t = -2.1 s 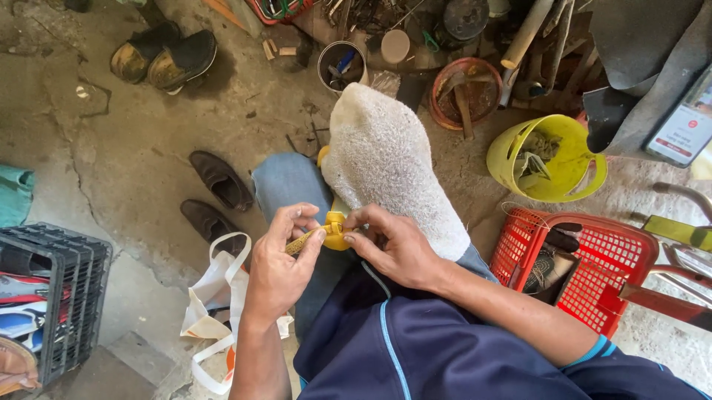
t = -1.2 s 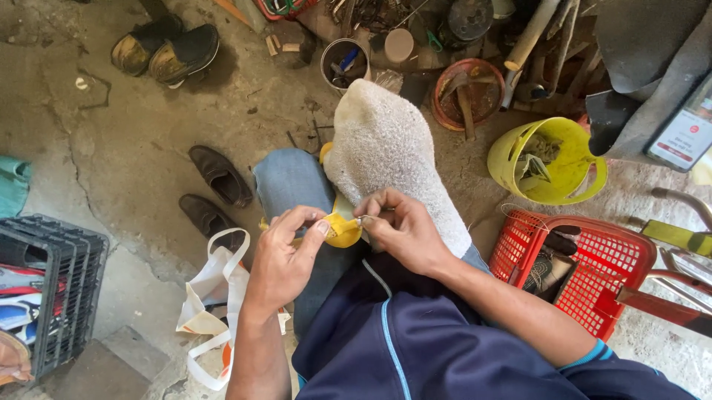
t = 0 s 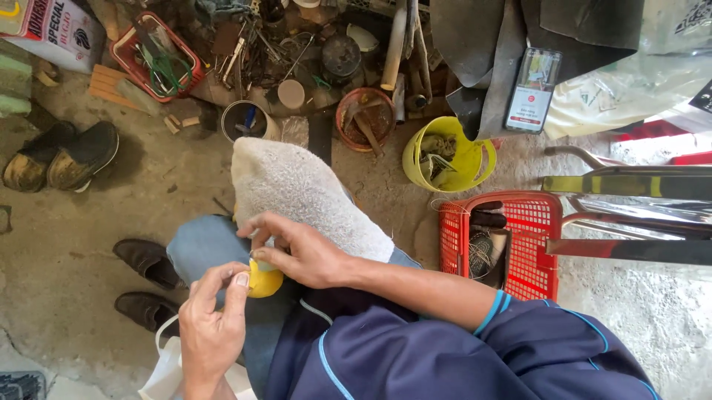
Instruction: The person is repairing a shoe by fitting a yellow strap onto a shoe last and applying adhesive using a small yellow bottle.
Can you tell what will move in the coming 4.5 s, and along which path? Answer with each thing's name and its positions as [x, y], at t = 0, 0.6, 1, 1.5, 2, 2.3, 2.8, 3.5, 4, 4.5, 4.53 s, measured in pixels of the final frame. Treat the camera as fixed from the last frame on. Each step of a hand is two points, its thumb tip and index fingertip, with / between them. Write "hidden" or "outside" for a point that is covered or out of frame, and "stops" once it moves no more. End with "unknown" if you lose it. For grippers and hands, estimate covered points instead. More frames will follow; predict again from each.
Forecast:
yellow high-heeled shoe: [263, 279] [269, 278] [264, 277] [227, 292] [204, 320] [236, 350] [260, 328] [255, 289] [245, 291] [275, 279] [275, 279]
yellow strap: [239, 279] [244, 293] [238, 298] [189, 324] [198, 348] [204, 366] [213, 335] [222, 300] [226, 293] [254, 284] [254, 283]
white towel: [303, 200] [303, 200] [303, 200] [303, 200] [316, 209] [300, 238] [253, 269] [301, 194] stops
left hand: [240, 279]/[247, 272] [263, 289]/[259, 275] [264, 298]/[256, 275] [220, 310]/[192, 290] [186, 335]/[159, 316] [236, 346]/[184, 298] [256, 327]/[227, 290] [245, 292]/[198, 252] [246, 295]/[226, 267] [268, 281]/[264, 265] [269, 280]/[265, 264]
right hand: [258, 253]/[243, 236] [277, 258]/[274, 237] [456, 136]/[457, 128] [499, 104]/[535, 81] [314, 156]/[312, 151] [253, 236]/[237, 226] [260, 327]/[253, 305] [282, 269]/[265, 236] [252, 291]/[248, 274] [271, 279]/[278, 266] [273, 278]/[280, 266]

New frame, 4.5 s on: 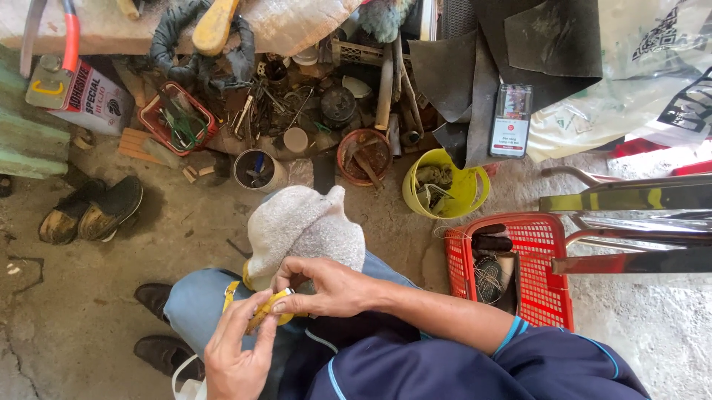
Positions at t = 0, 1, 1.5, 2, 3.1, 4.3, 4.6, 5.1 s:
yellow strap: [259, 314] [227, 342] [229, 328] [248, 318] [186, 348] [179, 336] [177, 316] [262, 304]
left hand: [273, 311]/[269, 295] [248, 317]/[241, 299] [245, 302]/[252, 302] [242, 304]/[249, 307] [263, 318]/[255, 321] [265, 310]/[260, 305] [266, 307]/[259, 303] [275, 311]/[264, 289]
right hand: [275, 308]/[282, 297] [271, 301]/[273, 293] [267, 307]/[272, 304] [268, 298]/[267, 291] [275, 305]/[271, 302] [271, 295]/[273, 291] [283, 294]/[286, 298] [277, 302]/[280, 296]

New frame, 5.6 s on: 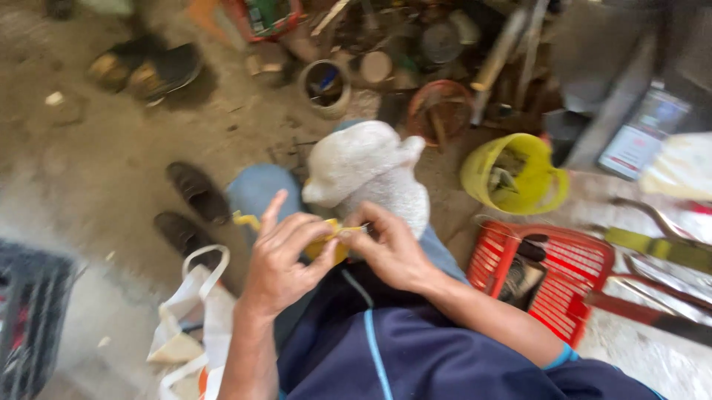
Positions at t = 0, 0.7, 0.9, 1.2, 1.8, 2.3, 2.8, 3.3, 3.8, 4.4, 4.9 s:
yellow high-heeled shoe: [330, 244] [345, 243] [336, 244] [334, 252] [334, 245] [331, 254] [332, 256] [331, 255] [303, 246] [278, 233] [282, 231]
yellow strap: [328, 228] [338, 236] [323, 236] [341, 235] [317, 236] [337, 232] [344, 235] [342, 239] [266, 210] [306, 223] [307, 221]
left hand: [337, 239]/[334, 230] [309, 241]/[306, 230] [335, 242]/[320, 205] [338, 223]/[336, 231] [331, 237]/[321, 220] [327, 247]/[321, 246] [328, 248]/[319, 252] [328, 246]/[324, 249] [317, 275]/[273, 243] [247, 267]/[239, 264] [298, 260]/[314, 281]
right hand: [341, 231]/[344, 230] [373, 229]/[387, 233] [353, 240]/[358, 231] [345, 241]/[344, 233] [346, 231]/[344, 229] [338, 236]/[337, 230] [339, 241]/[336, 239] [341, 240]/[339, 242] [333, 244]/[340, 241] [304, 256]/[315, 252] [308, 240]/[309, 257]

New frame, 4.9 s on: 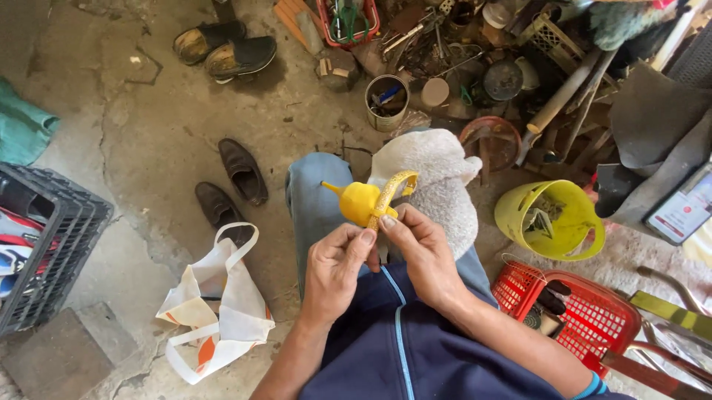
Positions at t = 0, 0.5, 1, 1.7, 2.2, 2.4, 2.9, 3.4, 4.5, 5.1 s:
yellow high-heeled shoe: [358, 203] [355, 215] [378, 212] [378, 198] [383, 200] [380, 204] [393, 202] [385, 193] [393, 194] [395, 199]
yellow strap: [385, 199] [380, 205] [418, 198] [407, 191] [409, 191] [403, 194] [425, 189] [414, 183] [419, 184] [418, 188]
left hand: [371, 232]/[378, 256] [367, 252]/[368, 276] [389, 242]/[382, 259] [392, 227]/[392, 251] [410, 228]/[398, 248] [406, 236]/[400, 255] [413, 231]/[402, 247] [397, 226]/[397, 245] [414, 221]/[410, 239] [420, 230]/[407, 244]
right hand: [381, 217]/[376, 234] [386, 224]/[376, 234] [379, 209]/[377, 209] [399, 208]/[384, 208] [414, 205]/[403, 205] [410, 209]/[398, 209] [399, 205]/[393, 201] [402, 206]/[394, 207] [412, 210]/[408, 212] [408, 215]/[405, 220]

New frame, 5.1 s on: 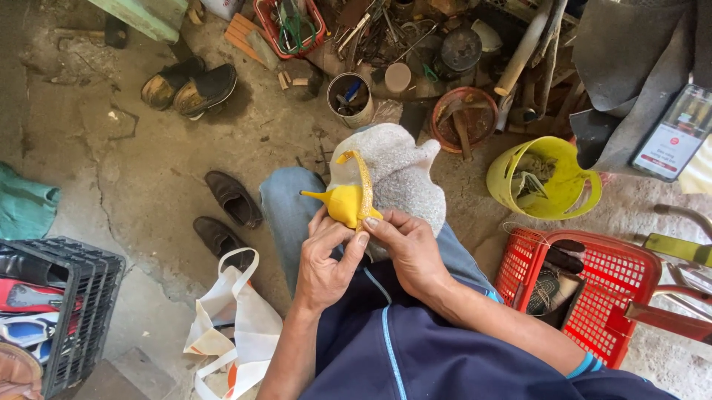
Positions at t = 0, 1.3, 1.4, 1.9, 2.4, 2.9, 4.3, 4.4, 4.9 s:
yellow high-heeled shoe: [345, 204] [350, 207] [351, 206] [355, 202] [355, 203] [361, 212] [355, 206] stops
yellow strap: [366, 189] [372, 191] [372, 188] [372, 179] [372, 181] [370, 184] [375, 185] stops
left hand: [370, 231]/[363, 247] [372, 235]/[365, 241] [374, 233]/[368, 236] [371, 235]/[370, 233] [368, 238]/[366, 236] [370, 247]/[370, 250] [369, 240]/[375, 244] [375, 239]/[375, 238] [366, 241]/[373, 254]
right hand: [365, 217]/[365, 221] [383, 222]/[377, 220] [385, 218]/[379, 218] [385, 214]/[384, 210] [385, 213]/[392, 221] [387, 205]/[393, 208] [368, 217]/[367, 227] stops

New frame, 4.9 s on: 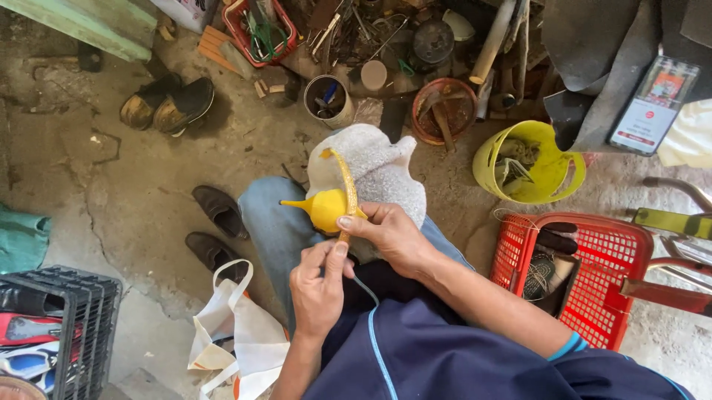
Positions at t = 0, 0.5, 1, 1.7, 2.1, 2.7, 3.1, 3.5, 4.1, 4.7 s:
yellow high-heeled shoe: [328, 210] [324, 206] [325, 213] [332, 214] [327, 212] [337, 201] stops
yellow strap: [349, 189] [344, 185] [344, 190] [354, 190] [349, 186] [369, 178] [370, 172] stops
left hand: [340, 246]/[350, 258] [346, 228]/[350, 243] [352, 236]/[359, 248] [350, 242]/[362, 261] [344, 239]/[352, 258] [342, 234]/[342, 234] [332, 234]/[332, 234] [346, 229]/[337, 243] [346, 232]/[335, 250] [346, 234]/[342, 243]
right hand: [339, 222]/[340, 234] [355, 212]/[350, 219] [353, 207]/[344, 214] [345, 227]/[355, 236] [357, 227]/[361, 207] [366, 226]/[356, 214] [358, 223]/[347, 220] [362, 215]/[360, 218] [362, 217]/[361, 224] [360, 234]/[344, 215]

